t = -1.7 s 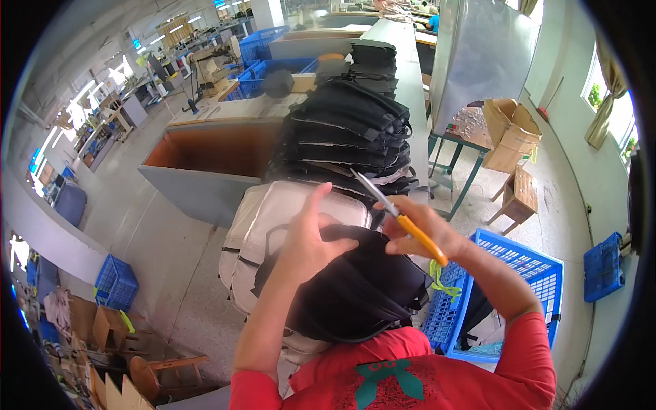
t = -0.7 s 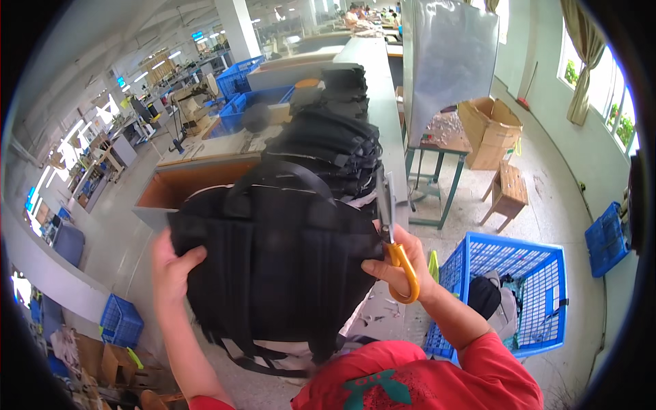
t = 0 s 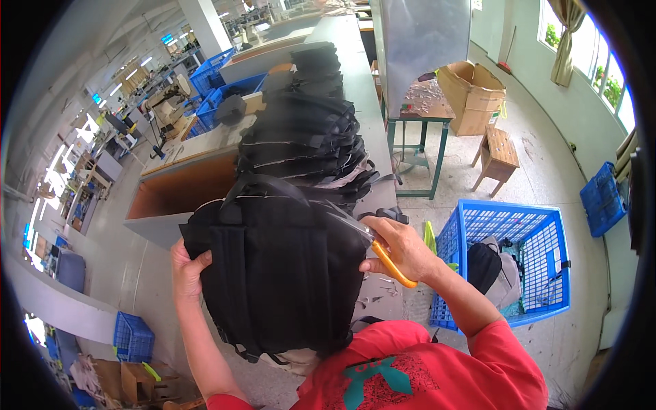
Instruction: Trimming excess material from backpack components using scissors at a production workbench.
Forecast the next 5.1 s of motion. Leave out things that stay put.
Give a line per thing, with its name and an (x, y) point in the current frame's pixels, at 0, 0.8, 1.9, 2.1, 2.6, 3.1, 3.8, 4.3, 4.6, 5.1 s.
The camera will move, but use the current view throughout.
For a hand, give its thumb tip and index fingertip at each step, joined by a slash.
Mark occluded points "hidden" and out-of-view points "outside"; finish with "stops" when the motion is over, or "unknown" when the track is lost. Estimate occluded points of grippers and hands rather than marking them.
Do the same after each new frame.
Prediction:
orange-handled scissors: (377, 246) (394, 198) (395, 210) (402, 210) (401, 217) (400, 215) (397, 217) (376, 200) (383, 181) (402, 184)
black backpack panel with pale lining: (279, 272) (318, 283) (345, 297) (346, 299) (346, 299) (343, 298) (346, 300) (347, 292) (347, 282) (288, 283)
left hand: (216, 254)/(209, 231) (290, 259)/(291, 244) (348, 273)/(335, 266) (351, 272)/(342, 261) (358, 271)/(350, 254) (342, 288)/(342, 268) (347, 292)/(345, 274) (330, 290)/(331, 268) (273, 321)/(266, 293) (170, 301)/(169, 288)
right hand: (359, 271)/(365, 224) (399, 249)/(377, 182) (406, 235)/(381, 200) (411, 235)/(399, 194) (407, 240)/(396, 202) (404, 224)/(393, 194) (404, 226)/(389, 196) (377, 234)/(354, 204) (382, 211)/(368, 191) (383, 217)/(375, 192)

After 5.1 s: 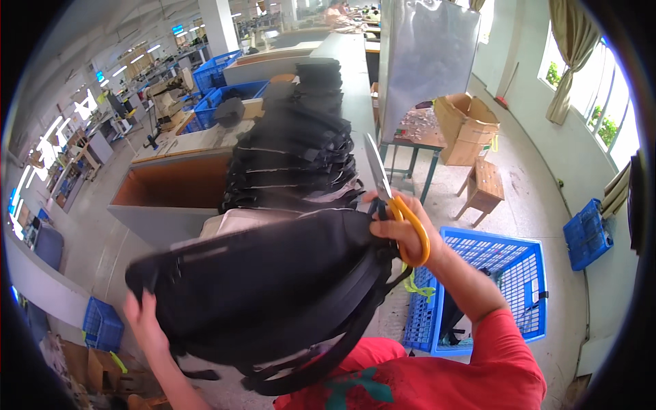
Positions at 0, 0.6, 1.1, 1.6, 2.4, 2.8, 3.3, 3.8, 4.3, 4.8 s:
orange-handled scissors: (392, 203) (377, 271) (372, 271) (366, 266) (359, 265) (345, 270) (339, 272) (330, 275) (320, 277) (312, 282)
black backpack panel with pale lining: (272, 287) (276, 297) (272, 301) (273, 302) (276, 302) (275, 305) (273, 309) (269, 313) (264, 314) (264, 316)
left hand: (150, 292)/(149, 279) (187, 245)/(189, 234) (180, 248)/(183, 238) (181, 252)/(184, 241) (183, 257)/(186, 247) (184, 260)/(187, 249) (184, 266)/(187, 257) (183, 274)/(185, 264) (181, 281)/(184, 272) (181, 284)/(185, 276)
right hand: (370, 232)/(365, 208) (366, 295)/(364, 263) (371, 301)/(362, 262) (362, 286)/(364, 258) (355, 291)/(354, 258) (344, 299)/(344, 263) (338, 300)/(338, 264) (328, 300)/(333, 270) (320, 304)/(323, 272) (312, 311)/(314, 279)

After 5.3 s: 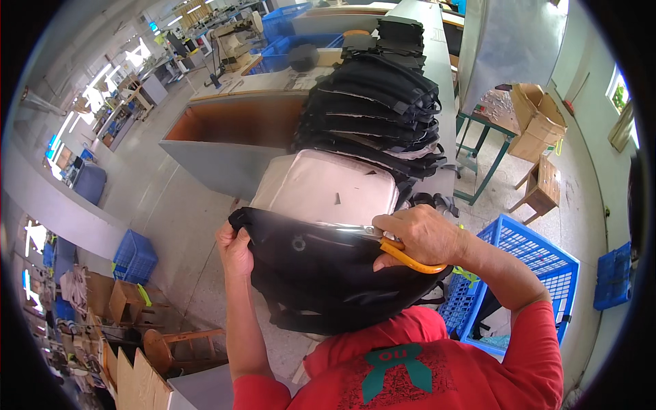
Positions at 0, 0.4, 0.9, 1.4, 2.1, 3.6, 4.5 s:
orange-handled scissors: (381, 239) (371, 242) (370, 241) (416, 239) (447, 252) (483, 224) (452, 256)
black backpack panel with pale lining: (333, 271) (332, 274) (335, 276) (330, 281) (364, 275) (369, 153) (369, 153)
black backpack panel with pale lining: (336, 193) (336, 193) (336, 193) (336, 193) (336, 193) (315, 236) (331, 252)
left hand: (246, 227)/(250, 218) (252, 231)/(258, 221) (257, 233)/(261, 224) (240, 241)/(242, 235) (308, 245)/(309, 225) (265, 275)/(270, 268) (270, 204)/(265, 202)
right hand: (376, 269)/(387, 235) (367, 274)/(376, 238) (365, 272)/(373, 238) (413, 275)/(406, 225) (437, 273)/(434, 244) (466, 233)/(470, 213) (435, 271)/(443, 236)

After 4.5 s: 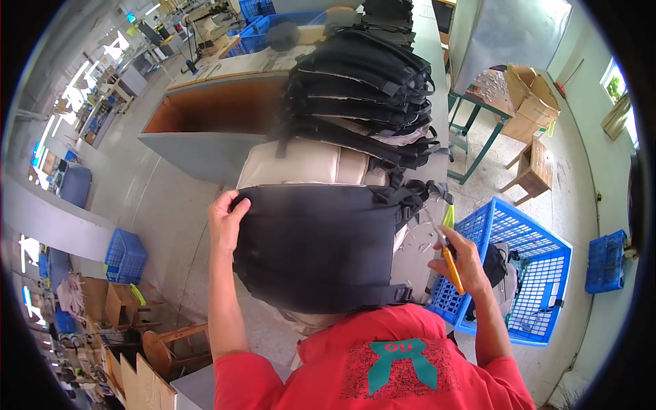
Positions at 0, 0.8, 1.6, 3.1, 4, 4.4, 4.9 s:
orange-handled scissors: (446, 251) (397, 231) (383, 237) (366, 241) (358, 225) (350, 222) (362, 217)
black backpack panel with pale lining: (318, 246) (326, 279) (318, 275) (318, 277) (327, 274) (333, 276) (339, 278)
left hand: (249, 202)/(244, 200) (233, 256)/(226, 248) (236, 240)/(232, 233) (248, 237)/(245, 233) (273, 236)/(249, 217) (293, 237)/(257, 206) (308, 238)/(271, 193)
right hand: (429, 267)/(437, 230) (407, 269)/(383, 221) (385, 266)/(385, 229) (363, 270)/(368, 235) (359, 267)/(349, 212) (354, 254)/(347, 211) (366, 246)/(366, 205)

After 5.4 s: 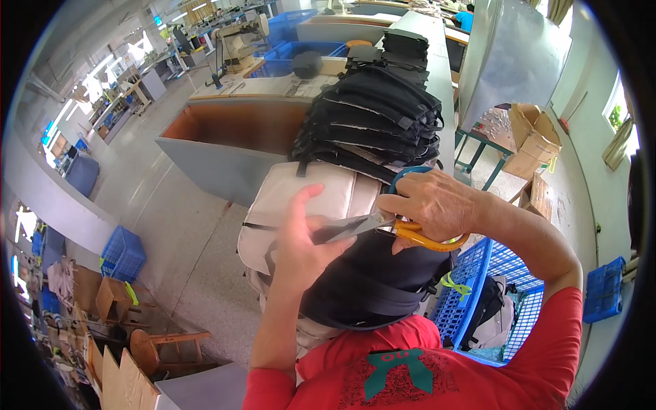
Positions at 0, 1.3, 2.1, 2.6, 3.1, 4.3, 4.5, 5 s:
orange-handled scissors: (394, 221) (446, 181) (430, 302) (460, 220) (443, 252) (412, 265) (409, 265) (408, 261)
black backpack panel with pale lining: (367, 282) (320, 242) (330, 272) (283, 215) (336, 263) (325, 265) (322, 267) (321, 269)
left hand: (349, 241)/(320, 191) (207, 288)/(212, 284) (350, 215)/(342, 202) (190, 177)/(189, 158) (227, 192)/(227, 182) (236, 194)/(241, 187) (233, 199)/(238, 191) (236, 203)/(241, 197)
right hand: (393, 245)/(398, 212) (427, 186)/(427, 172) (415, 307)/(424, 289) (443, 227)/(452, 202) (430, 267)/(426, 249) (401, 280)/(411, 255) (398, 279)/(409, 256) (399, 271)/(410, 253)

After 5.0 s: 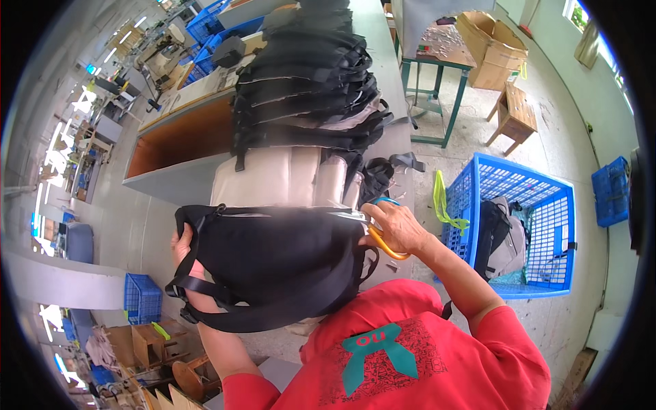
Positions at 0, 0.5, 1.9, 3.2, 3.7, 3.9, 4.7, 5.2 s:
orange-handled scissors: (369, 223) (378, 225) (344, 222) (322, 247) (308, 268) (300, 271) (294, 274) (287, 276)
black backpack panel with pale lining: (279, 258) (277, 261) (269, 267) (262, 284) (256, 295) (252, 297) (248, 299) (246, 301)
left hand: (186, 222)/(189, 214) (183, 227)/(185, 219) (178, 247)/(176, 234) (177, 277)/(172, 263) (179, 289)/(174, 278) (180, 292)/(176, 281) (184, 295)/(181, 284) (187, 295)/(187, 286)
right hand: (362, 236)/(369, 214) (372, 241)/(376, 217) (345, 246)/(349, 219) (327, 279)/(319, 241) (313, 302)/(312, 264) (304, 305)/(307, 267) (296, 303)/(300, 270) (291, 305)/(295, 270)

